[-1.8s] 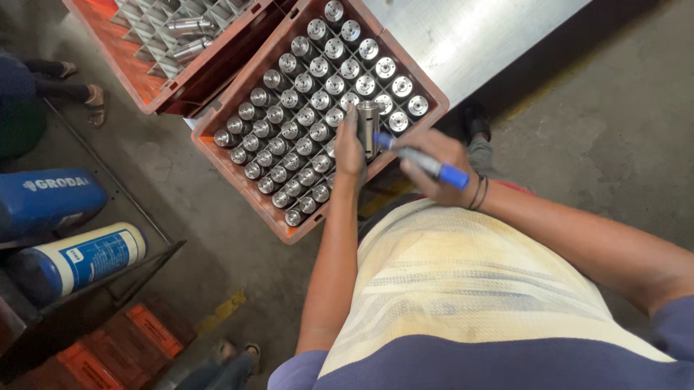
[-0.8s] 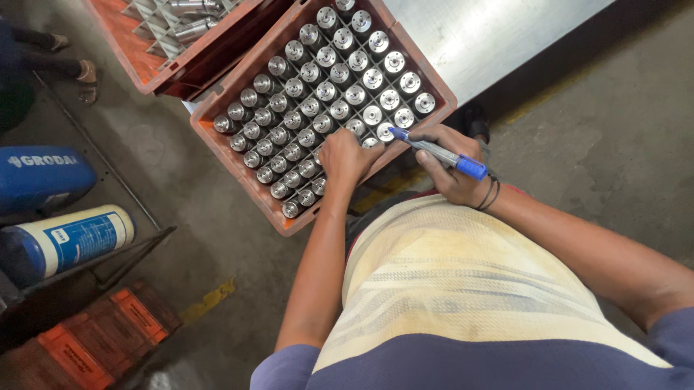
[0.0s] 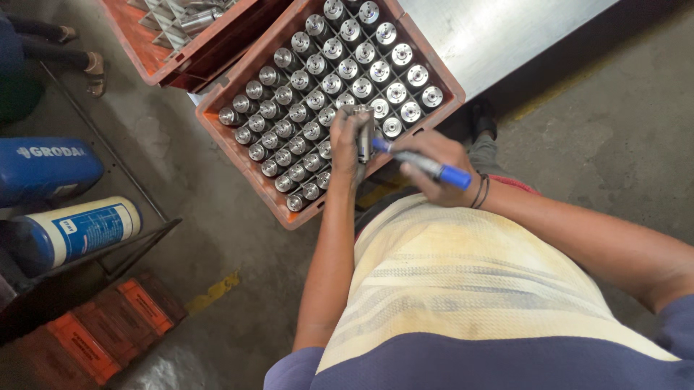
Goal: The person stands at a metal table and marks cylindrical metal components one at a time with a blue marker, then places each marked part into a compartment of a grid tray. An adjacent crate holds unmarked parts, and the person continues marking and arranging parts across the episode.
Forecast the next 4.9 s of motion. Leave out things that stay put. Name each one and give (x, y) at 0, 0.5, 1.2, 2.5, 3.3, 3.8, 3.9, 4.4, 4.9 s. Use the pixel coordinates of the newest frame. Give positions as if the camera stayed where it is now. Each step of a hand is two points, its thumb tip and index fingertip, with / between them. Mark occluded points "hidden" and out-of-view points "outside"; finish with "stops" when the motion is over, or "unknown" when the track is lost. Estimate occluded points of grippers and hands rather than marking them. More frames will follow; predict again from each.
blue marker: (423, 163) (434, 154) (438, 142) (416, 159) (413, 155) (392, 185) (390, 178) (401, 165) (395, 172)
steel cylinder: hidden hidden hidden hidden (334, 166) (335, 152) (336, 154) (343, 168) (343, 168)
steel cylinder: (324, 180) hidden hidden hidden hidden hidden hidden (324, 181) (305, 175)
left hand: (363, 111)/(365, 109) (363, 144)/(343, 143) (381, 149)/(356, 149) (338, 140)/(338, 137) (338, 165)/(319, 159) (318, 136)/(336, 129) (326, 137)/(334, 129) (319, 155)/(320, 151) (302, 168)/(303, 157)
right hand: (403, 171)/(394, 154) (416, 153)/(410, 138) (418, 143)/(411, 131) (398, 161)/(390, 146) (394, 159)/(386, 144) (377, 188)/(366, 173) (378, 190)/(365, 176) (383, 169)/(375, 153) (377, 182)/(365, 168)

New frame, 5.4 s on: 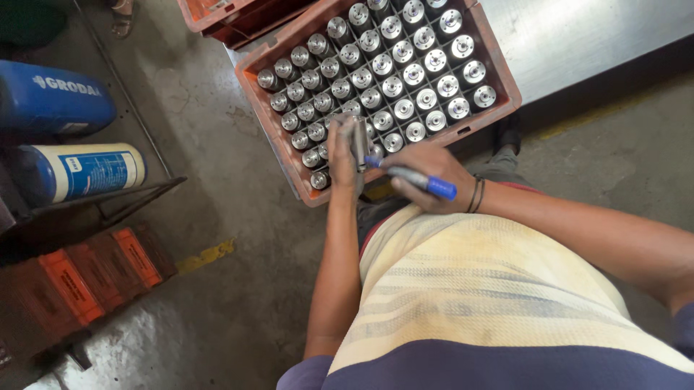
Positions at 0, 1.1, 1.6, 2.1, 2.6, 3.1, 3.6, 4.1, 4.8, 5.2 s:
blue marker: (411, 175) (409, 178) (403, 187) (411, 168) (416, 166) (389, 187) (398, 193) (392, 198) (411, 166) (411, 174)
steel cylinder: (358, 143) (355, 162) stops
steel cylinder: hidden (328, 160) (351, 155) (333, 171) stops
steel cylinder: (319, 180) (319, 180) (319, 180) (321, 179) (323, 178) (336, 169) (337, 171) (338, 173) (320, 181) (320, 181)
steel cylinder: (311, 158) (311, 158) (311, 158) hidden hidden hidden hidden hidden (312, 156) (282, 141)
left hand: (347, 122)/(357, 117) (320, 145)/(327, 134) (345, 133)/(348, 129) (337, 168)/(330, 158) (326, 176)/(316, 165) (316, 142)/(335, 139) (327, 144)/(334, 140) (332, 149)/(332, 142) (314, 143)/(288, 128) (273, 137)/(286, 121)
right hand: (396, 185)/(386, 169) (395, 183)/(385, 167) (391, 190)/(378, 174) (394, 173)/(385, 158) (398, 171)/(390, 155) (377, 194)/(364, 183) (382, 198)/(367, 184) (380, 199)/(365, 187) (394, 169)/(384, 156) (392, 178)/(383, 164)

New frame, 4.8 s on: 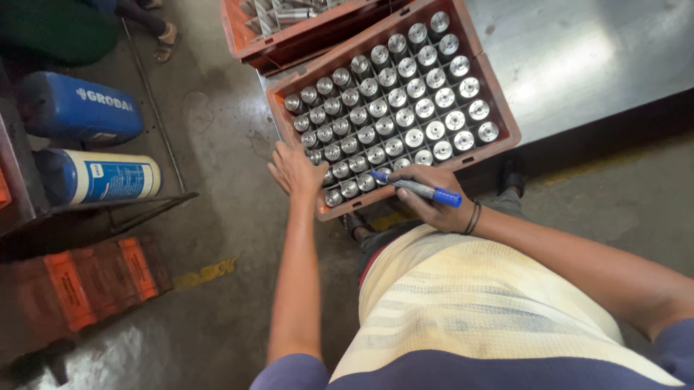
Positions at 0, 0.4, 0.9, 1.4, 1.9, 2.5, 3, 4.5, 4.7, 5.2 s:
blue marker: (418, 188) (417, 196) (407, 202) (411, 188) (415, 182) (412, 189) (414, 183) (422, 178) (427, 176) (421, 188)
steel cylinder: (324, 177) (299, 158) (358, 173) (318, 161) (321, 168) (324, 176) stops
steel cylinder: (340, 169) (340, 169) (340, 169) (340, 169) (329, 154) (359, 165) (329, 157) hidden hidden hidden
steel cylinder: (358, 164) (358, 164) (358, 164) (358, 164) (358, 164) (358, 164) (358, 164) (344, 147) (351, 148) hidden
steel cylinder: (375, 155) (375, 155) (375, 155) (375, 155) (375, 155) (375, 155) (375, 155) (375, 155) (375, 155) (356, 140)
left hand: (327, 165)/(305, 149) (292, 154)/(304, 142) (348, 154)/(355, 148) (328, 164)/(311, 151) (336, 157)/(318, 147) (348, 147)/(360, 143) (339, 158)/(323, 148) (355, 153)/(338, 141) (367, 145)/(345, 128) (338, 124)/(360, 122)
right hand: (401, 190)/(394, 178) (399, 199)/(392, 185) (394, 209)/(383, 193) (394, 191)/(386, 177) (400, 184)/(393, 172) (393, 201)/(384, 187) (399, 187)/(390, 173) (405, 181)/(399, 167) (410, 179)/(404, 164) (409, 185)/(403, 172)

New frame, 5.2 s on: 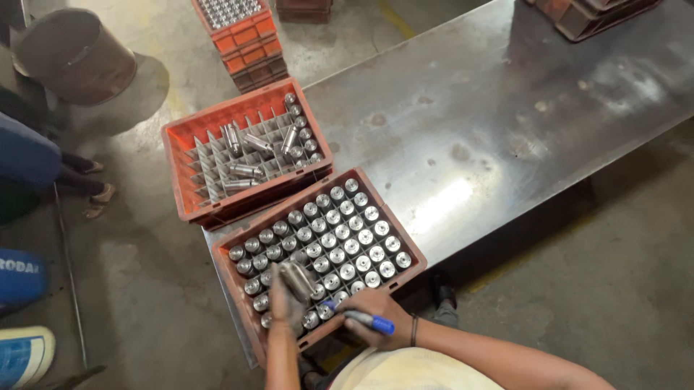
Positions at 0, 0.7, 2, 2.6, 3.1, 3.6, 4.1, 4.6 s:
blue marker: (360, 316) (360, 309) (368, 317) (385, 291) (387, 297) (361, 325) (370, 313) (391, 286)
steel cylinder: (297, 280) (318, 286) hidden hidden hidden hidden hidden hidden
steel cylinder: hidden hidden (328, 280) (310, 278) (314, 287) (325, 284) (320, 284) (325, 264)
left hand: (279, 265)/(300, 261) (312, 267)/(317, 268) (310, 263)/(327, 259) (298, 261)/(315, 263) (298, 266)/(317, 270) (316, 264)/(320, 266) (317, 264)/(319, 265) (343, 265)/(323, 256)
right hand: (350, 315)/(342, 303) (349, 312)/(344, 303) (357, 310)/(350, 297) (369, 294)/(363, 282) (371, 299)/(364, 288) (350, 318)/(343, 307) (357, 310)/(350, 297) (379, 284)/(373, 272)

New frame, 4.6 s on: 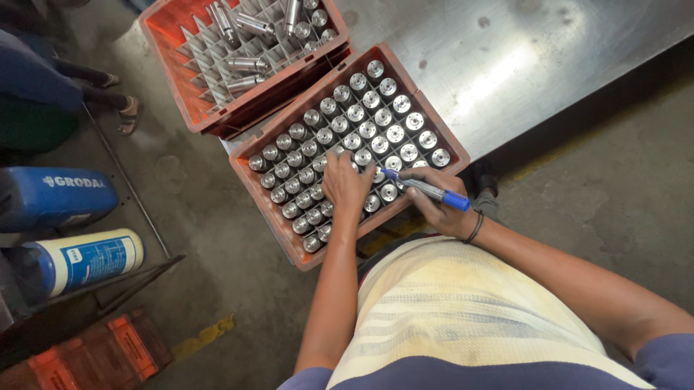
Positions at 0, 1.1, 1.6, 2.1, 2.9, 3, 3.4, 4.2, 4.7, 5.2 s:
blue marker: (426, 188) (425, 183) (452, 174) (435, 181) (442, 167) (445, 166) (423, 185) (431, 161) (429, 151) (413, 166)
steel cylinder: hidden hidden (371, 152) (381, 161) hidden hidden hidden hidden hidden hidden
steel cylinder: hidden hidden hidden hidden (367, 130) (361, 131) (380, 156) (358, 137) hidden hidden
steel cylinder: hidden hidden hidden hidden hidden hidden hidden hidden (348, 119) (368, 141)
left hand: (373, 165)/(351, 157) (369, 159)/(358, 155) (382, 151)/(365, 142) (367, 141)/(384, 143) (380, 138)/(356, 132) (372, 135)/(350, 128) (364, 140)/(378, 134) (369, 135)/(350, 127) (360, 120)/(340, 116) (354, 121)/(372, 121)
right hand: (412, 186)/(405, 173) (411, 187)/(403, 176) (431, 176)/(426, 162) (414, 193)/(409, 183) (425, 171)/(418, 158) (428, 169)/(421, 155) (411, 185)/(403, 172) (412, 164)/(407, 151) (411, 152)/(405, 139) (397, 167)/(389, 154)

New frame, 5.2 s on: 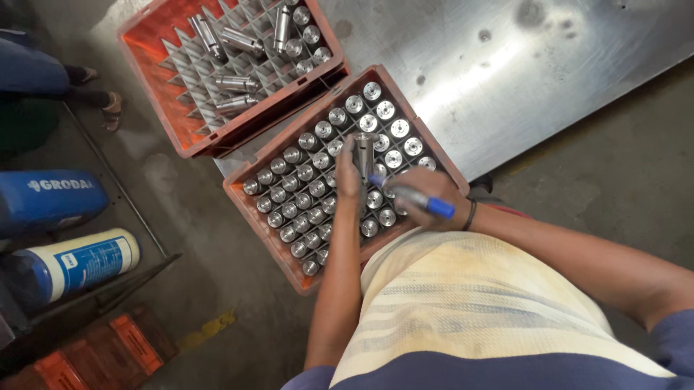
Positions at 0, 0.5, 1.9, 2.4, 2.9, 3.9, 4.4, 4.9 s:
blue marker: (412, 195) (416, 178) (408, 192) (410, 180) (411, 181) (396, 208) (405, 189) (411, 182)
steel cylinder: (364, 157) (353, 142) hidden hidden hidden hidden hidden hidden
steel cylinder: (337, 116) (337, 116) (353, 149) (317, 137) (349, 176) (346, 180) (351, 173) (317, 136)
left hand: (350, 138)/(369, 136) (362, 144)/(347, 135) (350, 132)/(349, 133) (328, 140)/(308, 136) (341, 164)/(322, 164) (329, 162)/(349, 159) (342, 154)/(348, 153) (324, 151)/(296, 141)
right hand: (396, 196)/(388, 182) (397, 182)/(390, 169) (393, 191)/(385, 177) (395, 183)/(388, 170) (394, 183)/(387, 170) (381, 209)/(374, 196) (385, 201)/(379, 192) (391, 187)/(384, 174)

